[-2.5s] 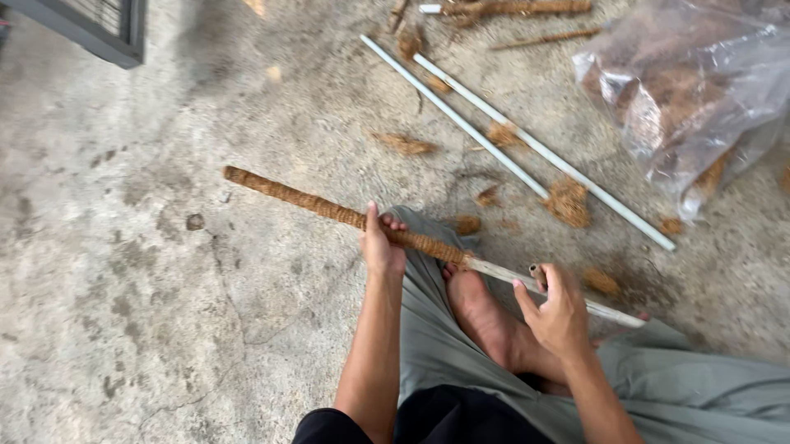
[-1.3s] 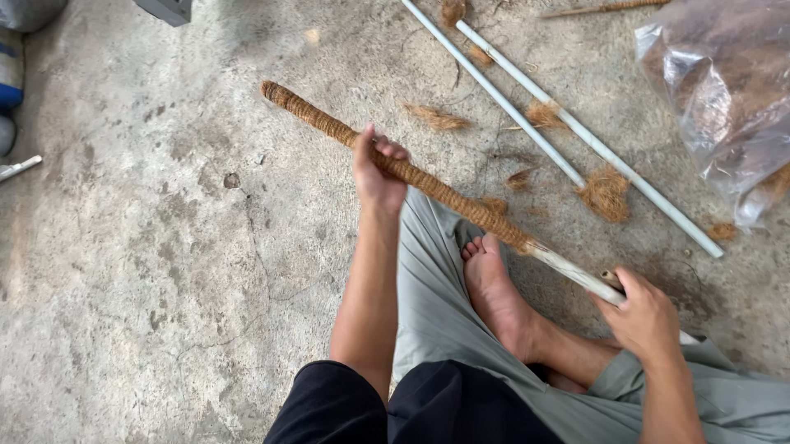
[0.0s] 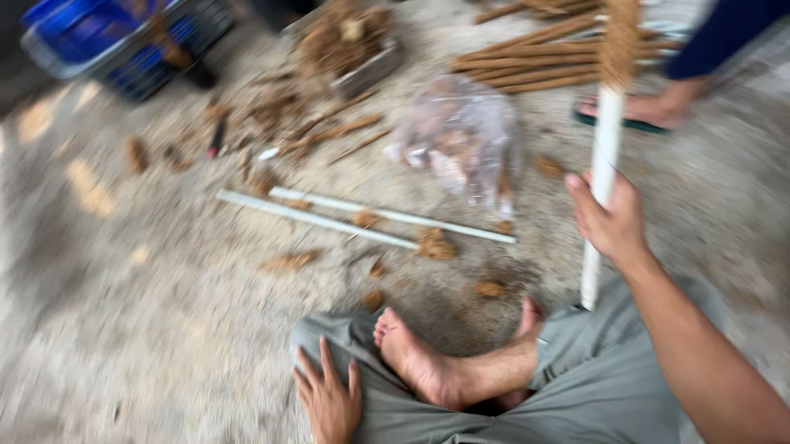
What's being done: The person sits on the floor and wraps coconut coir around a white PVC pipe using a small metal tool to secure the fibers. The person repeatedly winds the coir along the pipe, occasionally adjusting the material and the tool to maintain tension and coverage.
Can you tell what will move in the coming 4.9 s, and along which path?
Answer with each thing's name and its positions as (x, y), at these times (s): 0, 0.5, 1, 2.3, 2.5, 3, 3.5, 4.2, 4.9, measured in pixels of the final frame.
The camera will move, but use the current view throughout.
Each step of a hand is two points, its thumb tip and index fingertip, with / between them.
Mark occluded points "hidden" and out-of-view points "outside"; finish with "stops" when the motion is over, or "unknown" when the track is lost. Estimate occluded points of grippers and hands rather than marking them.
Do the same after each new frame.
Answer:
coir-wrapped white PVC pipe: (616, 62) (611, 14) (567, 30) (526, 88) (528, 84) (519, 109) (520, 110) (541, 127) (548, 195)
small black thread spool tool: hidden hidden (599, 164) (565, 198) (563, 200) (551, 216) (553, 215) (570, 207) (571, 205)
left hand: (354, 364)/(319, 342) (418, 371)/(389, 338) (444, 377)/(428, 355) (360, 329)/(319, 320) (357, 328)/(316, 319) (357, 327)/(315, 316) (365, 332)/(324, 322) (386, 298)/(343, 285) (364, 294)/(323, 279)
right hand: (571, 180)/(584, 196) (607, 162)/(616, 166) (570, 181)/(579, 177) (542, 205)/(556, 202) (542, 206)/(556, 205) (534, 227)/(547, 222) (535, 226)/(541, 225) (557, 206)/(553, 211) (559, 204)/(549, 208)

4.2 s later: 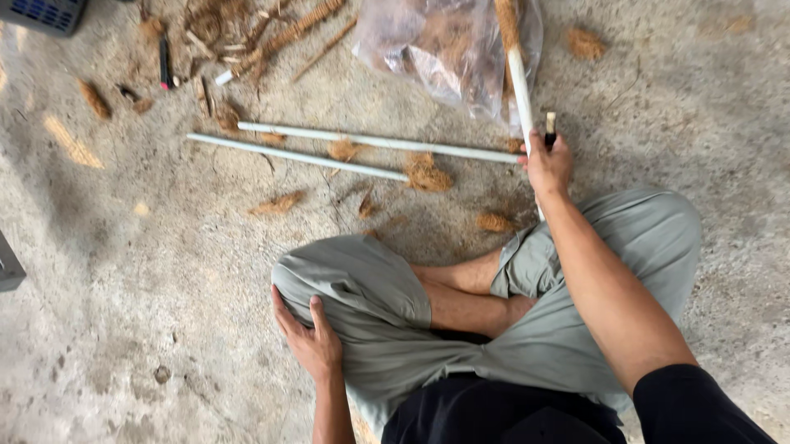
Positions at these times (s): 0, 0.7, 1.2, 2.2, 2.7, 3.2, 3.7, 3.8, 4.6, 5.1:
coir-wrapped white PVC pipe: (507, 22) (522, 118) (439, 108) (574, 68) (566, 57) (557, 19) (541, 2) (540, 4) (540, 13) (536, 18)
small black thread spool tool: (551, 130) (552, 128) (499, 148) (606, 103) (600, 96) (591, 95) (585, 98) (584, 98) (589, 102) (587, 108)
clear plastic bag of coir: (444, 52) (444, 52) (444, 52) (444, 52) (444, 52) (422, 54) (412, 53) (405, 57) (395, 79) (402, 117)
left hand: (315, 298)/(272, 288) (296, 293)/(250, 285) (290, 295)/(242, 289) (319, 276)/(286, 252) (431, 230)/(430, 219) (500, 116)/(503, 93) (442, 108)/(394, 86) (418, 105)/(371, 78) (369, 116)/(356, 121) (368, 128)/(370, 142)
right hand: (534, 131)/(531, 136) (535, 129)/(526, 134) (488, 159)/(484, 174) (592, 103)/(578, 111) (584, 91)/(570, 106) (575, 90)/(564, 108) (568, 96)/(555, 108) (569, 98)/(555, 108) (572, 98)/(561, 113) (572, 105)/(561, 115)

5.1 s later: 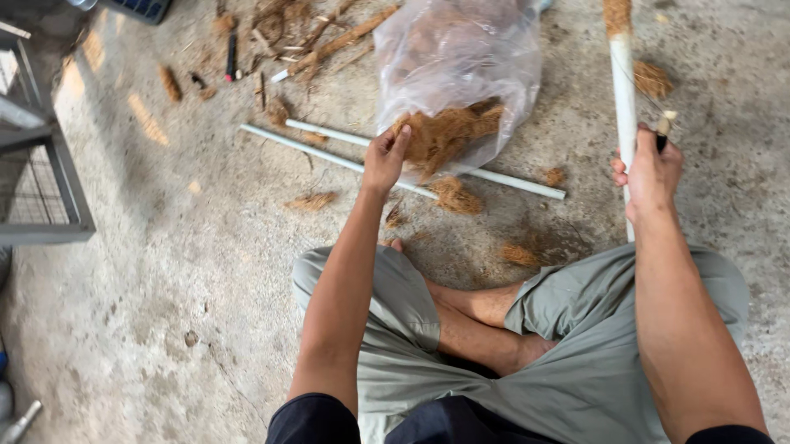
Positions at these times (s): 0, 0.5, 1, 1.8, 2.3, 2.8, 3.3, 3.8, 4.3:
coir-wrapped white PVC pipe: (617, 20) (651, 50) (549, 102) (447, 134) (534, 109) (513, 111) (471, 123) (485, 116) (452, 131)
small black thread spool tool: (663, 131) (663, 168) (545, 158) (464, 240) (496, 230) (491, 230) (470, 233) (478, 230) (466, 236)
clump of coconut coir: (410, 131) (376, 201) (402, 207) (448, 230) (473, 227) (470, 229) (455, 230) (459, 228) (456, 236)
left hand: (410, 129)/(412, 143) (344, 193)/(363, 186) (382, 210)/(394, 199) (436, 232)/(445, 213) (448, 232)/(442, 212) (403, 205)/(416, 203) (442, 232)/(443, 227) (439, 229)/(445, 224) (452, 237)/(464, 238)
right hand: (644, 126)/(630, 134) (649, 156)/(636, 170) (550, 157)/(535, 194) (437, 257)/(453, 225) (480, 226)/(485, 239) (474, 227)/(486, 239) (455, 234)/(467, 245) (461, 234)/(473, 240) (451, 249)/(459, 250)

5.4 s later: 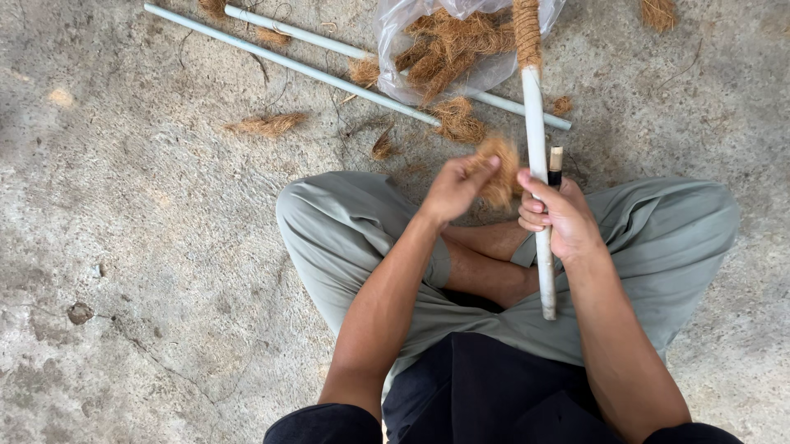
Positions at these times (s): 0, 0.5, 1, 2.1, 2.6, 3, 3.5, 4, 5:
coir-wrapped white PVC pipe: (527, 43) (530, 60) (538, 65) stops
small black thread spool tool: (555, 168) (545, 180) (558, 181) (589, 147) (583, 158) stops
clump of coconut coir: (497, 170) (466, 144) (488, 165) (467, 146) (504, 162) (497, 180) (523, 180) (514, 185) (517, 173)
left hand: (498, 162)/(505, 171) (468, 146)/(474, 149) (492, 162)/(497, 154) (464, 144)/(469, 144) (500, 161)/(509, 162) (505, 163)/(513, 137) (508, 157)/(526, 137) (511, 168)/(522, 162) (499, 162)/(506, 148)
right hand: (527, 178)/(517, 179) (525, 176)/(518, 192) (528, 183)/(526, 177) (577, 153)/(587, 153) (511, 173)/(514, 147) (505, 180)/(490, 178) (528, 173)/(512, 168) (522, 180)/(509, 171) (543, 165)/(534, 150)

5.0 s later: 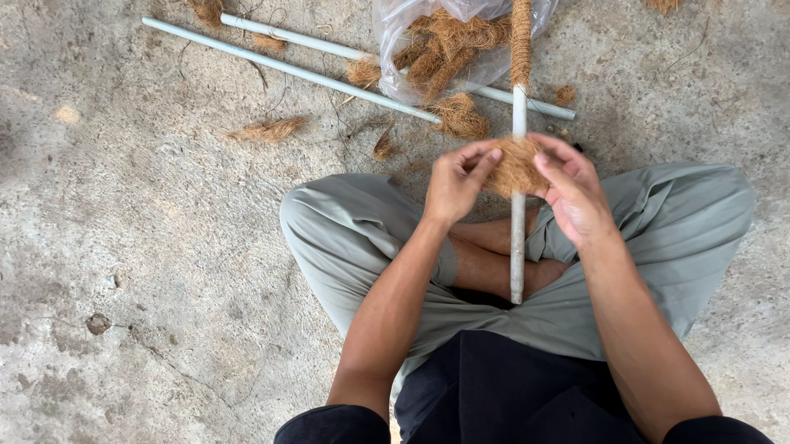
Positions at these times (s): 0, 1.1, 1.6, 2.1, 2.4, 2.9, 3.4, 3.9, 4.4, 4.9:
small black thread spool tool: (580, 149) (580, 149) (580, 149) (580, 149) (580, 149) (580, 149) (580, 149) (580, 145) (580, 143) (630, 80)
clump of coconut coir: (516, 168) (516, 178) (533, 184) (527, 170) (522, 178) (519, 178) (521, 175) (498, 165) (484, 151) (486, 152)
left hand: (496, 158)/(503, 142) (510, 172)/(523, 149) (512, 189)/(544, 151) (510, 169)/(514, 154) (515, 171)/(524, 177) (513, 169)/(528, 171) (510, 170)/(527, 170) (494, 152)/(512, 152) (477, 139)/(496, 141) (476, 141)/(493, 139)
right hand: (542, 158)/(532, 143) (529, 173)/(510, 169) (546, 168)/(520, 166) (521, 173)/(509, 167) (519, 174)/(504, 159) (528, 164)/(512, 155) (529, 163)/(513, 153) (558, 144)/(559, 121) (576, 161)/(589, 141) (601, 83)/(612, 87)

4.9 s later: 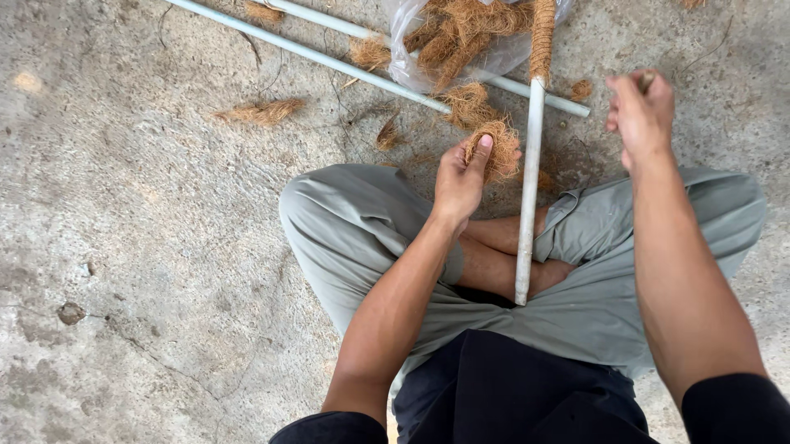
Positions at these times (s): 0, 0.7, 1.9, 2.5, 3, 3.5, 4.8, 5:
coir-wrapped white PVC pipe: (542, 52) (554, 29) outside (771, 184) (633, 155) (788, 206) (776, 197) (714, 153)
small black thread spool tool: (646, 84) (588, 15) outside outside outside outside outside (776, 177)
clump of coconut coir: (496, 149) (489, 131) (699, 228) (626, 200) (566, 185) (632, 215) (627, 198) (615, 192)
left hand: (487, 138)/(504, 136) (484, 122)/(490, 126) (669, 249)/(758, 167) (665, 212)/(664, 146) (637, 190)/(617, 155) (681, 237)/(680, 168) (620, 164)/(621, 167) (600, 155)/(608, 176)
right hand: (614, 84)/(626, 89) (548, 27)/(556, 34) outside (702, 199)/(689, 149) outside (657, 221)/(676, 158) (656, 228)/(660, 184) (654, 192)/(687, 156)

